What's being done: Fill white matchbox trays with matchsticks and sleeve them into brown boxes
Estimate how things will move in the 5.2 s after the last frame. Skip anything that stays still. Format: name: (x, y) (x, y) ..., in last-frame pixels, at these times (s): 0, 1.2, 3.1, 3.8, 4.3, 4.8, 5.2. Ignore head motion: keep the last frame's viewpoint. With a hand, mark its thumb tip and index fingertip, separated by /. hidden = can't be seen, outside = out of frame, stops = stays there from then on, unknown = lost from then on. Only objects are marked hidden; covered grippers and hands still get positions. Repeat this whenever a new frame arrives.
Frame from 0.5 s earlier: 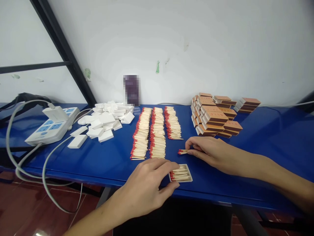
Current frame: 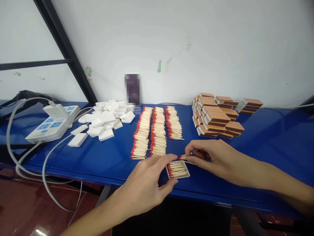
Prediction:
small bunch of matchsticks: (185, 158) (186, 155) (181, 173) (180, 171) hidden hidden hidden
left hand: (174, 179)/(178, 158) (176, 181)/(183, 161) (176, 181)/(188, 165) (175, 181)/(181, 161) (174, 179)/(184, 166) (173, 181)/(187, 167) (172, 182)/(190, 172)

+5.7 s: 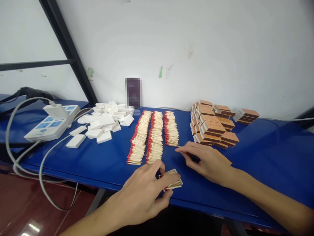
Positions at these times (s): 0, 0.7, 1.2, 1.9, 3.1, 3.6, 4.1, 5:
white matchbox tray: (172, 180) (172, 181) (173, 182) (174, 178) (173, 178) (174, 180) (175, 185) (170, 187)
brown matchbox sleeve: (223, 157) (223, 157) (223, 157) (223, 157) (217, 159) (193, 184) (196, 188) (182, 193)
left hand: (166, 191)/(182, 180) (170, 189)/(174, 179) (170, 188)/(173, 183) (171, 187)/(177, 179) (169, 186)/(173, 174) (170, 188)/(174, 172) (171, 192)/(176, 179) (176, 208)/(176, 175)
right hand: (186, 156)/(176, 154) (179, 186)/(177, 185) (176, 196)/(176, 186) (181, 181)/(180, 184) (220, 167)/(224, 159) (205, 195)/(192, 179) (203, 196)/(192, 180) (193, 205)/(181, 187)

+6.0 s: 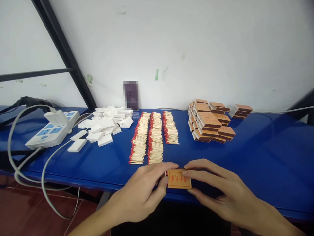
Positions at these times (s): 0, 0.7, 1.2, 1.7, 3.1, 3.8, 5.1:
white matchbox tray: (167, 178) (164, 186) hidden hidden hidden hidden hidden
brown matchbox sleeve: (180, 179) (177, 187) (274, 128) (251, 100) (246, 105) stops
white matchbox tray: hidden hidden hidden hidden hidden (131, 150) (176, 167)
brown matchbox sleeve: hidden hidden hidden hidden (209, 122) (220, 151) (220, 151)
left hand: (166, 179)/(177, 166) (168, 184)/(181, 172) (174, 195)/(184, 181) (176, 194)/(185, 188) (99, 142)/(99, 136) (121, 150)/(124, 149) (174, 218)/(159, 212)
right hand: (193, 186)/(181, 176) (191, 195)/(181, 181) (277, 141)/(288, 128) (254, 101)/(249, 101) (214, 129)/(203, 125) (194, 171)/(184, 155) (183, 169)/(172, 158)

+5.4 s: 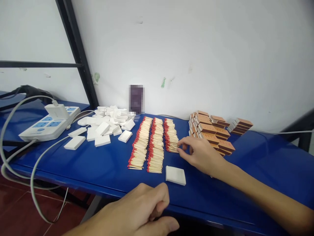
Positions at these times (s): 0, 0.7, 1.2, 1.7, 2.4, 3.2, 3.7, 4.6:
left hand: (173, 225)/(157, 218) outside outside outside outside (171, 211)/(177, 213) (170, 210)/(177, 211) (172, 208)/(176, 209)
right hand: (180, 149)/(178, 150) (178, 149)/(177, 153) (180, 152)/(177, 152) (178, 147)/(177, 148) (180, 154)/(176, 152) (176, 155)/(172, 150) (179, 155)/(185, 158) (177, 149)/(169, 148)

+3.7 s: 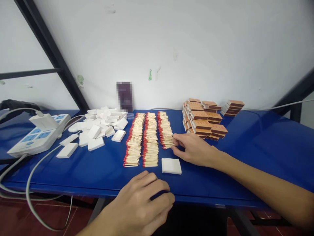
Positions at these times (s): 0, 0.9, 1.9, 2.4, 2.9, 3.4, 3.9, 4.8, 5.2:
left hand: (167, 201)/(174, 201) (169, 199)/(173, 199) (167, 198)/(176, 189) (168, 199)/(177, 193) (167, 199)/(175, 195) stops
right hand: (174, 147)/(179, 148) (171, 141)/(163, 141) (173, 147)/(173, 150) (173, 147)/(172, 149) (173, 148)/(173, 151) (171, 149)/(173, 151) (172, 150)/(173, 152) (173, 147)/(170, 151) (174, 149)/(170, 152)

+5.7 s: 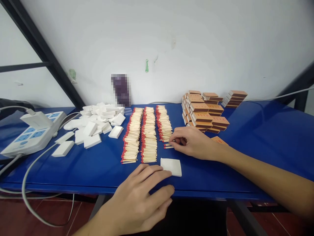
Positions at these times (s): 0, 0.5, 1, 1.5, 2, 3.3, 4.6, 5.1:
right hand: (172, 143)/(172, 147) (171, 146)/(173, 151) (173, 141)/(171, 146) (172, 144)/(172, 148) (172, 140)/(169, 143) (171, 142)/(170, 145) (168, 146)/(167, 151) (170, 147)/(163, 150)

